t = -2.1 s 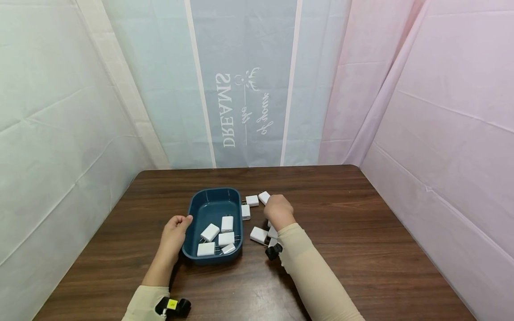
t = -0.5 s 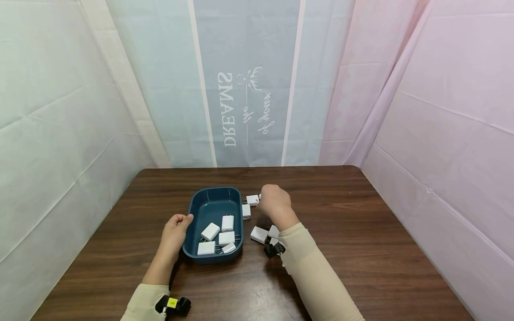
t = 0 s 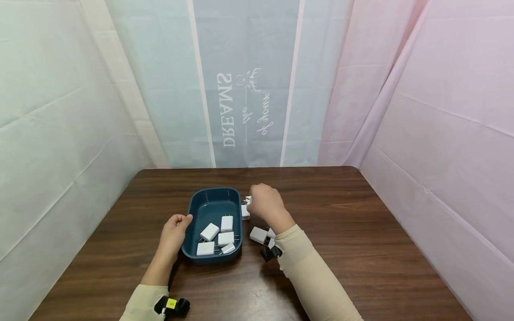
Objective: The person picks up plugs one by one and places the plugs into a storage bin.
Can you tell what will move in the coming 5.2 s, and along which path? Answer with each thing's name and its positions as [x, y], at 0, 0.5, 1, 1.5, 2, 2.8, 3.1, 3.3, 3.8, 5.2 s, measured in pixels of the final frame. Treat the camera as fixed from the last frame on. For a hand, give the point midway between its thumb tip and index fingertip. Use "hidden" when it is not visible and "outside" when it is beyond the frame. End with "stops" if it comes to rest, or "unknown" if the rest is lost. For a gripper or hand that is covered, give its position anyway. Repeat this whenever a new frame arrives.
white charger plug: [249, 202] [236, 205] [223, 207] [213, 212] [206, 216] [200, 221] [200, 224] [200, 226] [201, 227] [206, 224]
right hand: [256, 207] [239, 205] [225, 208] [213, 212] [206, 219] [200, 222] [199, 224] stops

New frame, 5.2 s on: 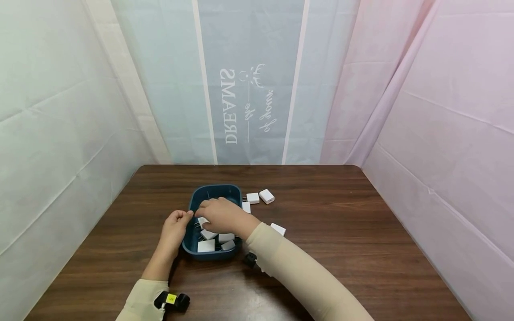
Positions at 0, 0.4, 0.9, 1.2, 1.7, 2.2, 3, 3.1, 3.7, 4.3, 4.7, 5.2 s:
white charger plug: hidden hidden [259, 235] [259, 235] [259, 235] [259, 235] [259, 235] [259, 235] [260, 235] [260, 227] [253, 214] [251, 206]
right hand: [201, 223] [206, 222] [219, 214] [224, 212] [240, 214] [255, 226] [260, 233] [259, 234] [258, 231] [260, 223] [261, 219] [259, 213]

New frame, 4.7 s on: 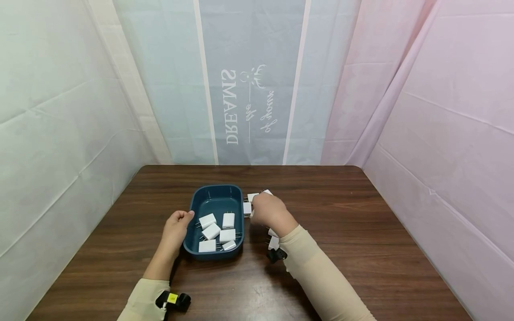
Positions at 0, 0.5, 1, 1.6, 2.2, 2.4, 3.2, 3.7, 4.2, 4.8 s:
white charger plug: [253, 215] [251, 207] [247, 203] [239, 201] [229, 199] [226, 199] [225, 203] [225, 205] stops
right hand: [262, 220] [259, 214] [253, 206] [242, 202] [231, 199] [228, 198] [227, 202] stops

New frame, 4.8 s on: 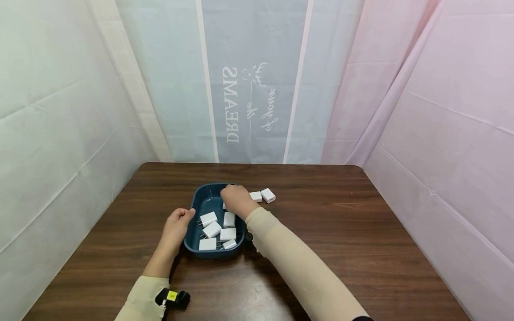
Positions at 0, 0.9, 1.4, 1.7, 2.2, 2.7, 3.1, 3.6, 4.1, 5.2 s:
right hand: [228, 203] [228, 202] [226, 202] [228, 200] [234, 197] [248, 200] [261, 210] [271, 223] [276, 230] [282, 231]

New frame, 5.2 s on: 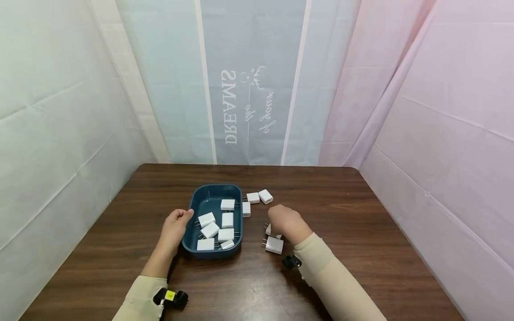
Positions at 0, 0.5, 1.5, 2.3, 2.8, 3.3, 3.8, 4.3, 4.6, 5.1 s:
white charger plug: [271, 230] [270, 229] [268, 225] [259, 213] [253, 207] [247, 204] [239, 203] [232, 202] [228, 201] [219, 202]
right hand: [279, 232] [278, 231] [275, 229] [266, 217] [259, 213] [253, 207] [245, 205] [237, 205] [233, 204] [224, 204]

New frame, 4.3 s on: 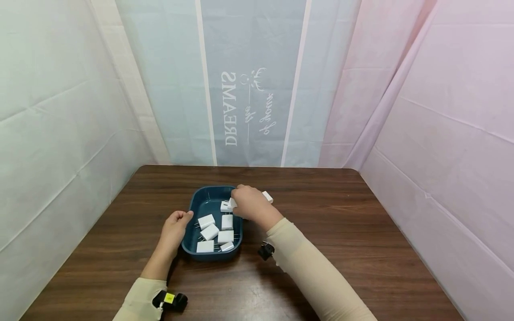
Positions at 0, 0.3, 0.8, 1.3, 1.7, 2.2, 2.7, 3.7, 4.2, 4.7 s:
white charger plug: [232, 203] [228, 203] [219, 204] [214, 204] [212, 205] [208, 205] [207, 207] stops
right hand: [237, 206] [233, 206] [224, 206] [217, 206] [214, 205] [211, 206] [210, 208] stops

